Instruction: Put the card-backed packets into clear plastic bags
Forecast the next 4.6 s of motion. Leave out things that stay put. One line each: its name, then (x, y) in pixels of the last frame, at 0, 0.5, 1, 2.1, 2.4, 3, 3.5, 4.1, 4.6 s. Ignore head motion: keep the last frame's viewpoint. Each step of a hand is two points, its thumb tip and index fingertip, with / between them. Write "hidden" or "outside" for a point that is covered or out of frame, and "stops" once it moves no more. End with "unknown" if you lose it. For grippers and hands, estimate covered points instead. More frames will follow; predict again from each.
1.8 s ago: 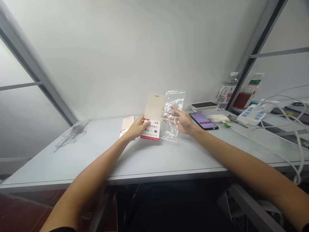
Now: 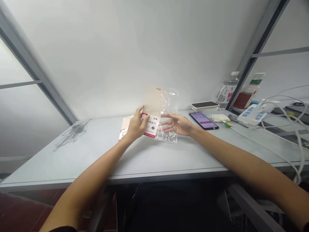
pink and red card packet: (154, 113) (157, 115) (160, 118) (160, 118) (161, 117) (159, 121) (155, 119) (158, 127) (158, 127)
clear plastic bag: (167, 115) (163, 118) (162, 116) (160, 117) (161, 116) (158, 119) (155, 119) (158, 127) (158, 127)
left hand: (149, 117)/(145, 106) (153, 119)/(153, 113) (155, 122)/(152, 126) (155, 121)/(148, 126) (149, 116)/(151, 124) (156, 122)/(154, 129) (153, 118)/(148, 126) (138, 129)/(126, 131) (134, 134)/(123, 130)
right hand: (168, 112)/(160, 117) (162, 116)/(158, 121) (165, 116)/(160, 121) (161, 122)/(159, 127) (162, 121)/(160, 127) (161, 126)/(158, 132) (160, 128)/(160, 131) (175, 119)/(181, 122) (176, 126)/(187, 125)

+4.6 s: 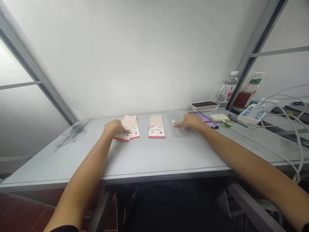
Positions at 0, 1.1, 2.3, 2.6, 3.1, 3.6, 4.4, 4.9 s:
pink and red card packet: (126, 128) (133, 116) (150, 123) (150, 123) (147, 117) (147, 114) (148, 115) (152, 113)
clear plastic bag: (181, 127) hidden (171, 108) (173, 103) (163, 114) (161, 115) (161, 115) (163, 112)
left hand: (132, 133)/(122, 130) (133, 115)/(131, 116) (149, 120)/(151, 121) (149, 120)/(152, 120) (144, 115)/(144, 118) (142, 114)/(141, 115) (142, 113)/(141, 113) (151, 119)/(153, 125)

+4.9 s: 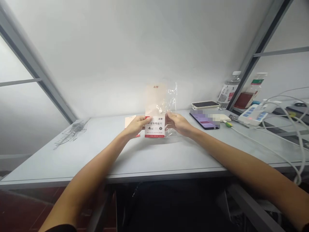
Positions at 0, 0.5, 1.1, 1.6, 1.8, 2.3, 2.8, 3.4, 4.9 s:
pink and red card packet: (155, 111) (155, 112) (160, 114) (163, 118) (162, 120) (163, 122) (161, 122) (154, 124) (156, 140)
clear plastic bag: (166, 111) (162, 114) (163, 114) (161, 117) (161, 119) (162, 121) (161, 122) (155, 123) (156, 141)
left hand: (153, 118)/(156, 124) (155, 123)/(153, 125) (153, 118)/(158, 121) (156, 123)/(153, 126) (157, 125)/(151, 128) (151, 114)/(153, 123) (158, 123)/(157, 127) (153, 119)/(150, 124) (137, 130)/(127, 124)
right hand: (166, 111)/(163, 121) (163, 115)/(159, 123) (166, 112)/(164, 121) (163, 116)/(158, 120) (162, 117)/(157, 121) (161, 120)/(157, 121) (160, 124)/(156, 125) (159, 128)/(158, 130) (178, 127)/(186, 126)

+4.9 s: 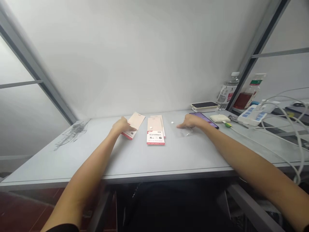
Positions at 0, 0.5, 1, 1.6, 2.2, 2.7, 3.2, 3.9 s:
pink and red card packet: (134, 125) (150, 112) (150, 114) (156, 117) (151, 116) (153, 116) (151, 113) (147, 108)
clear plastic bag: (182, 128) (173, 114) (169, 111) (169, 109) (164, 110) (166, 109) (170, 107) (170, 110)
left hand: (136, 130)/(127, 124) (146, 117)/(147, 114) (149, 119)/(150, 114) (154, 124)/(156, 115) (148, 122)/(151, 114) (151, 122)/(153, 115) unknown
right hand: (177, 127)/(186, 126) (173, 114)/(177, 116) (170, 117)/(173, 118) (170, 116)/(170, 117) (167, 118)/(166, 119) (166, 118)/(168, 120) (171, 114)/(174, 115) (174, 111)/(164, 103)

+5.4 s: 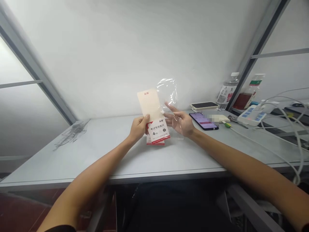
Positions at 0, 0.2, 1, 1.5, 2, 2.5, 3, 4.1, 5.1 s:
clear plastic bag: (169, 108) (169, 108) (168, 116) (166, 113) (161, 115) (161, 114) (158, 114) (157, 118) (157, 121)
left hand: (149, 115)/(150, 125) (147, 113)/(147, 128) (151, 116)/(148, 128) (155, 121)/(156, 125) (155, 121)/(154, 123) (153, 117)/(153, 124) (152, 117)/(151, 121) (152, 118)/(153, 126) (154, 118)/(150, 128)
right hand: (174, 114)/(164, 103) (174, 115)/(164, 103) (170, 113)/(163, 113) (168, 111)/(165, 114) (163, 117)/(162, 121) (163, 119)/(160, 121) (160, 131)/(154, 123) (160, 129)/(156, 129) unknown

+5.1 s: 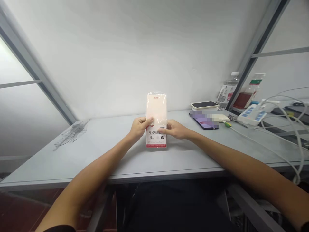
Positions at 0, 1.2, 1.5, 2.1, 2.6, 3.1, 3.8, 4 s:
pink and red card packet: (156, 121) (155, 124) (156, 124) (154, 129) (154, 130) (156, 122) stops
clear plastic bag: (156, 121) (155, 124) (156, 124) (154, 129) (154, 130) (156, 122) stops
left hand: (153, 118)/(150, 127) (153, 122)/(147, 125) (153, 125)/(148, 116) (152, 127)/(148, 125) (150, 128)/(144, 132) (151, 122)/(147, 127) (154, 124)/(153, 120) (154, 125)/(154, 124)

